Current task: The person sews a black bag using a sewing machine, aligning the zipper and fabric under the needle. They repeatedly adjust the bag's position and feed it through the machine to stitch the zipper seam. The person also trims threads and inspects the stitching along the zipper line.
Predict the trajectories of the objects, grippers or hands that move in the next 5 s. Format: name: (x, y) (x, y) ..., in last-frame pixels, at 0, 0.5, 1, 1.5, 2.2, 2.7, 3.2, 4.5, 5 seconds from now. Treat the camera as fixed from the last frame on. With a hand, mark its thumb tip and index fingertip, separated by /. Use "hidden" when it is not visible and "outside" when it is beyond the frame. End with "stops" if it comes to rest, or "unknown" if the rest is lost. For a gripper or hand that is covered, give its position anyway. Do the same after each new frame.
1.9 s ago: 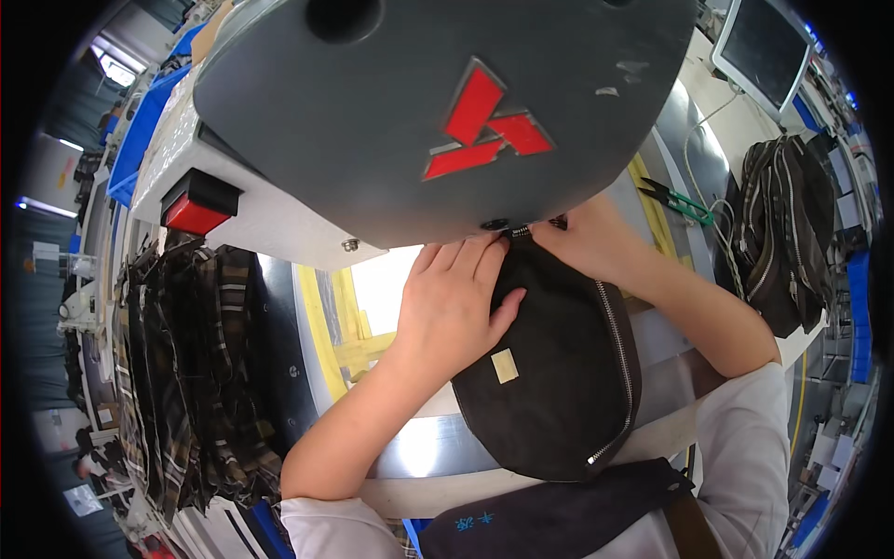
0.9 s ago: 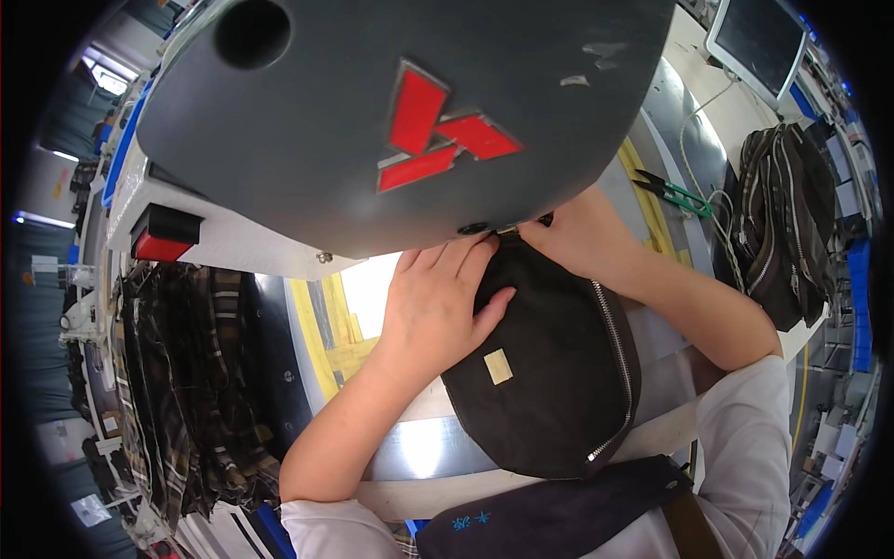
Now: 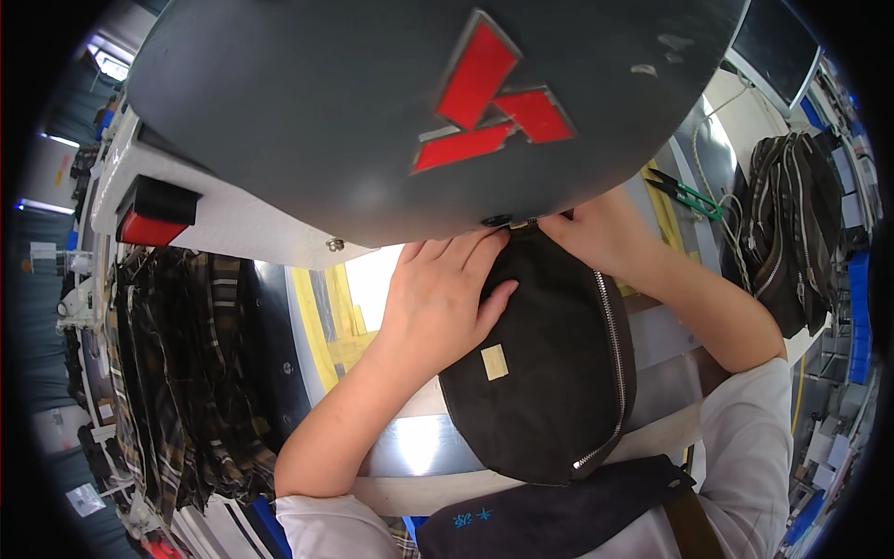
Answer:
right hand: (541, 206)/(538, 209) (545, 230)/(535, 225) (540, 227)/(522, 219) (554, 258)/(526, 225) (554, 251)/(529, 225) (534, 228)/(540, 216) (554, 259)/(533, 228) stops

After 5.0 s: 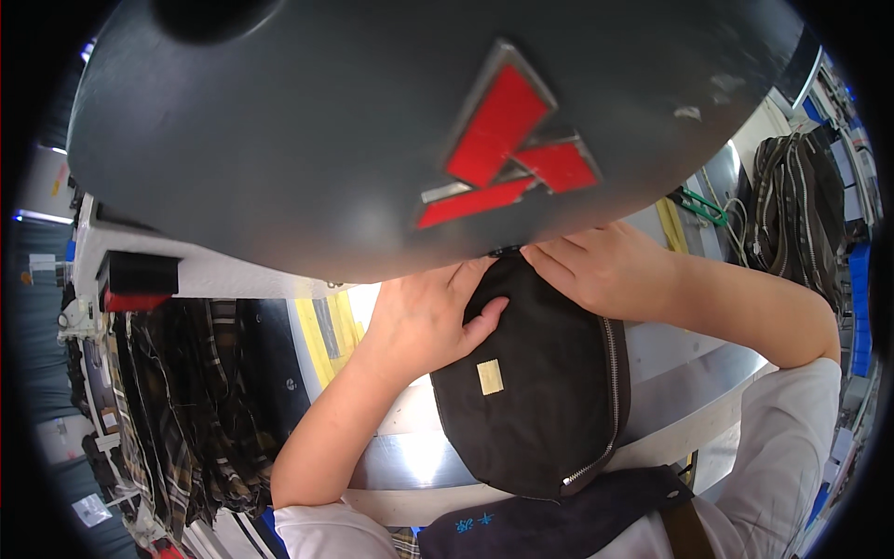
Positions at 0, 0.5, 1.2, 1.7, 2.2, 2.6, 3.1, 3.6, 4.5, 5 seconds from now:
black zippered bag with gold label: (532, 373) (531, 369) (530, 362) (530, 361) (539, 372) (539, 365) (537, 356) (536, 357) (511, 431) (512, 445)
green thread snips: (694, 203) (694, 203) (694, 203) (694, 203) (694, 203) (694, 203) (694, 203) (694, 203) (694, 203) (671, 198)
left hand: (489, 301)/(497, 249) (486, 295)/(493, 243) (484, 287)/(480, 240) (487, 285)/(482, 237) (494, 297)/(496, 249) (492, 290)/(492, 245) (491, 276)/(485, 236) (497, 276)/(486, 233) (508, 337)/(502, 310) (513, 369)/(519, 348)
right hand: (557, 270)/(535, 243) (560, 263)/(535, 235) (558, 251)/(536, 223) (558, 255)/(536, 228) (567, 272)/(538, 243) (566, 263)/(537, 231) (562, 250)/(535, 220) (562, 253)/(535, 225) (568, 362)/(560, 355) (670, 205)/(663, 180)

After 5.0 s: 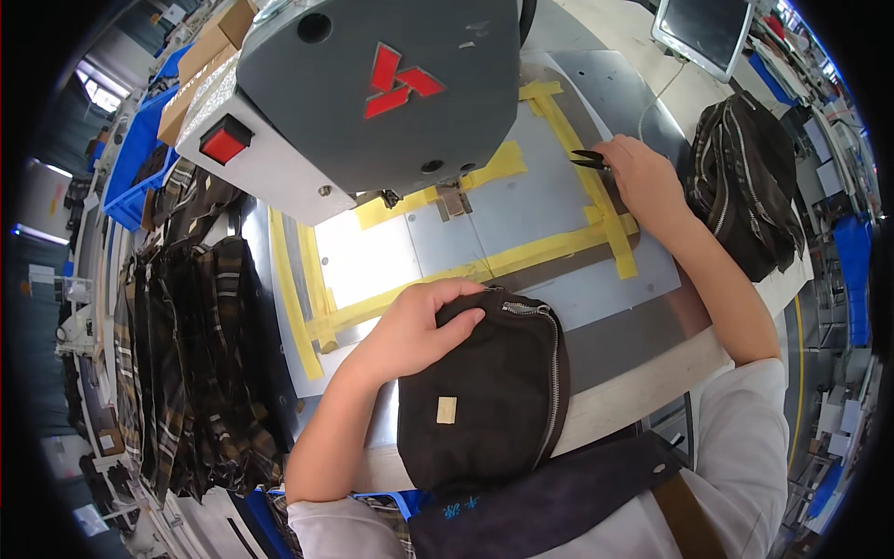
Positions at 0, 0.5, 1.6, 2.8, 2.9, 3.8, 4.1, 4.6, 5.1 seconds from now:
black zippered bag with gold label: (483, 391) (478, 387) (486, 371) (500, 373) (498, 374) (501, 369) stops
green thread snips: (603, 162) (502, 244) (542, 171) stops
left hand: (476, 316)/(482, 301) (477, 318)/(486, 308) (460, 289)/(456, 285) (475, 315)/(466, 300) (477, 314)/(470, 298) (480, 317)/(473, 296) (478, 327)/(470, 320) (484, 328)/(479, 310) (478, 308)/(473, 296)
right hand: (609, 172)/(598, 152) (515, 250)/(514, 232) (497, 281)/(498, 274) (489, 298)/(490, 286) (487, 300)/(487, 286) (492, 283)/(488, 279) (508, 313)/(505, 300) (513, 314)/(509, 300) (496, 283)/(492, 267)

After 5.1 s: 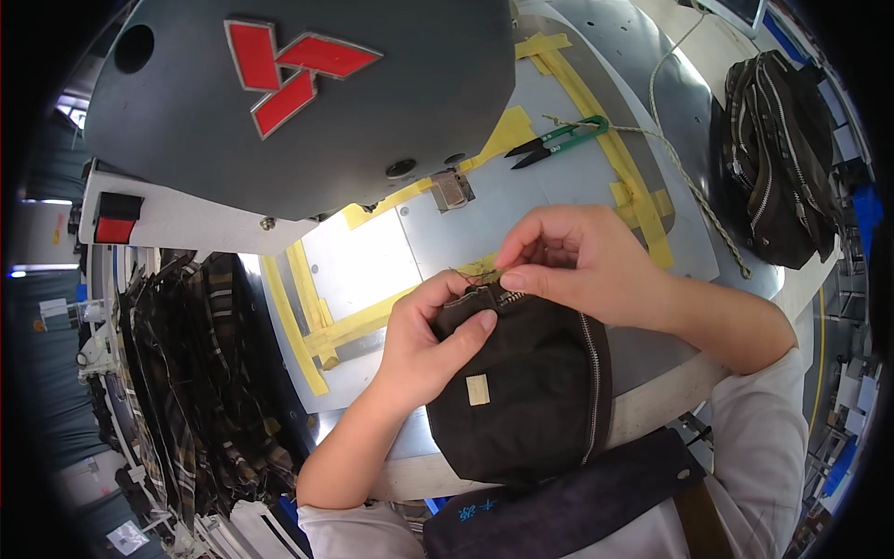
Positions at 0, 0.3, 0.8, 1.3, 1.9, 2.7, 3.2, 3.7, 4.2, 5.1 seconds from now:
black zippered bag with gold label: (520, 382) (518, 382) (524, 379) (526, 384) (519, 370) (549, 338) (547, 351) (532, 353) (532, 359) (524, 364)
left hand: (489, 316)/(483, 300) (488, 305)/(478, 299) (482, 304)/(469, 306) (492, 313)/(482, 311) (414, 321)/(402, 323) (458, 329)/(438, 314) (474, 268)/(460, 257) (461, 266)/(455, 250) (470, 274)/(467, 269) (459, 272)/(456, 274)
right hand: (509, 287)/(503, 267) (513, 305)/(510, 285) (517, 303)/(516, 272) (515, 320)/(507, 299) (535, 323)/(512, 280) (528, 249)/(525, 217) (504, 248)/(504, 226) (490, 243)/(494, 240) (496, 248)/(490, 240) (499, 267)/(492, 263)

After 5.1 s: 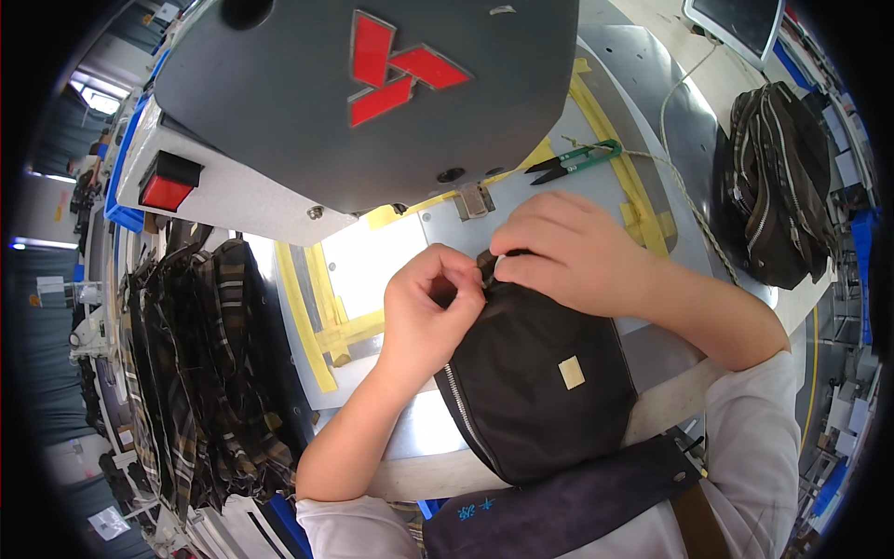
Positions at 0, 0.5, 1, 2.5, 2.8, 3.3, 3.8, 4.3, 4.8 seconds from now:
left hand: (477, 279)/(474, 280) (484, 282)/(478, 278) (488, 280)/(483, 268) (487, 293)/(480, 291) (486, 303)/(487, 296) (503, 315)/(512, 306) (491, 300)/(484, 292) (486, 298)/(481, 282) (496, 289)/(486, 281)
right hand: (516, 275)/(512, 271) (532, 280)/(524, 271) (530, 276)/(525, 272) (515, 292)/(519, 286) (520, 290)/(518, 275) (526, 291)/(527, 275) (515, 308)/(519, 303) (521, 305)/(511, 282) (514, 276)/(518, 260)

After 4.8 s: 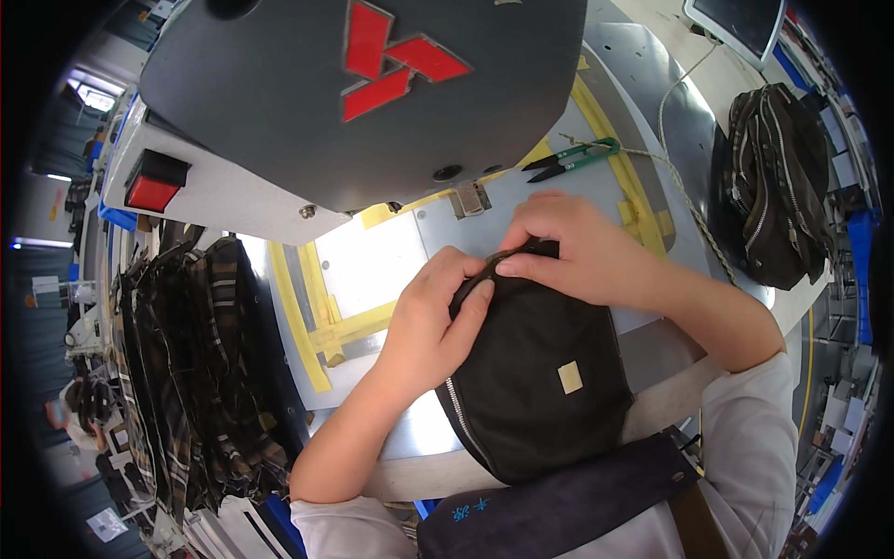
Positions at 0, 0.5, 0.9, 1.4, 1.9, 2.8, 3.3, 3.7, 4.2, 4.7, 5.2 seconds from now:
left hand: (491, 287)/(481, 280) (486, 287)/(482, 276) (495, 295)/(484, 283) (487, 295)/(482, 290) (484, 300)/(498, 289) (484, 293)/(489, 282) (498, 304)/(504, 292) (493, 295)/(486, 284) (495, 298)/(474, 300) stops
right hand: (510, 274)/(513, 258) (524, 286)/(530, 277) (514, 273)/(520, 257) (520, 311)/(519, 308) (529, 323)/(525, 297) (535, 318)/(522, 305) (528, 328)/(531, 321) (516, 299)/(513, 278) (499, 284)/(507, 271) stops

